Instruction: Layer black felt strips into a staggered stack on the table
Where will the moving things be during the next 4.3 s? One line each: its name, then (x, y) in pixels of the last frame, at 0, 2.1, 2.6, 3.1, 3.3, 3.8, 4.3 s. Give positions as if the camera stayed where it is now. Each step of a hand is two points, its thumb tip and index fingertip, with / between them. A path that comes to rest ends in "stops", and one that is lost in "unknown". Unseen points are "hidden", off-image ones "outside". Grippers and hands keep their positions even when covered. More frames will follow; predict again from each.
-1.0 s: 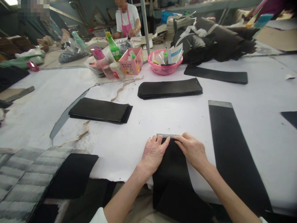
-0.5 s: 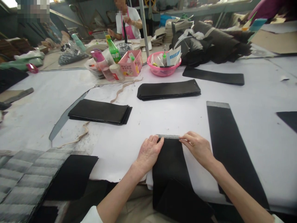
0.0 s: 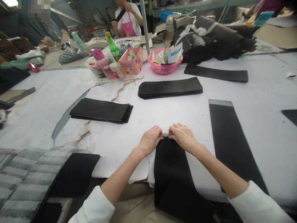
black felt strip with folded end: (173, 175) hidden hidden (173, 156) (173, 170) stops

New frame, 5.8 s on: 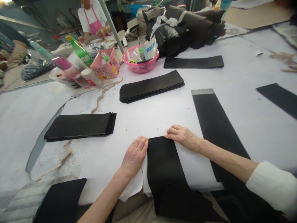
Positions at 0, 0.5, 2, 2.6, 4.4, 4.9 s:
black felt strip with folded end: (167, 175) (169, 175) (169, 178) (169, 182) hidden (204, 91)
left hand: (143, 147)/(148, 141) (160, 145)/(164, 136) (158, 146)/(162, 138) (143, 155)/(149, 147) (154, 151)/(130, 118) (153, 146)/(142, 116)
right hand: (170, 138)/(166, 138) (170, 138)/(167, 138) (177, 140)/(168, 136) (161, 141)/(160, 137) unknown

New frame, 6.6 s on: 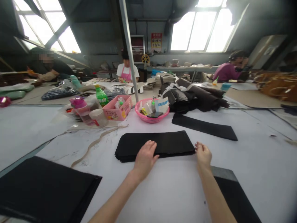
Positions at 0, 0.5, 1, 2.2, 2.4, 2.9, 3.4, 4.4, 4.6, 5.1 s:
stack of black felt strips: (155, 147) (155, 147) (155, 147) (149, 145) stops
left hand: (155, 153)/(156, 143) (181, 155)/(180, 148) (181, 155)/(180, 147) (172, 138)/(174, 139) (172, 139)/(173, 139) (171, 139)/(171, 136) (174, 141)/(173, 138) (171, 139)/(171, 138) (170, 138)/(171, 138) (168, 139)/(169, 134)

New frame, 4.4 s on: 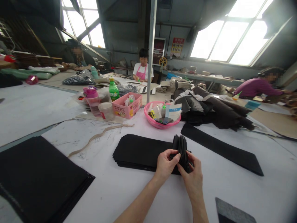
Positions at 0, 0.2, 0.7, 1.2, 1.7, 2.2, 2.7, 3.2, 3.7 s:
left hand: (180, 154)/(180, 153) (179, 153)/(179, 152) (176, 153)/(177, 147) (180, 155)/(180, 152) (184, 158)/(180, 153) (183, 157)/(181, 153) (182, 155)/(179, 154) (176, 152)/(176, 155) (177, 155)/(176, 156)
right hand: (180, 161)/(187, 152) (179, 162)/(187, 153) (179, 161)/(187, 153) (186, 160)/(189, 153) (187, 160)/(189, 153) (186, 159)/(188, 153) (184, 161)/(185, 154) (186, 160)/(187, 154) (189, 161)/(189, 155)

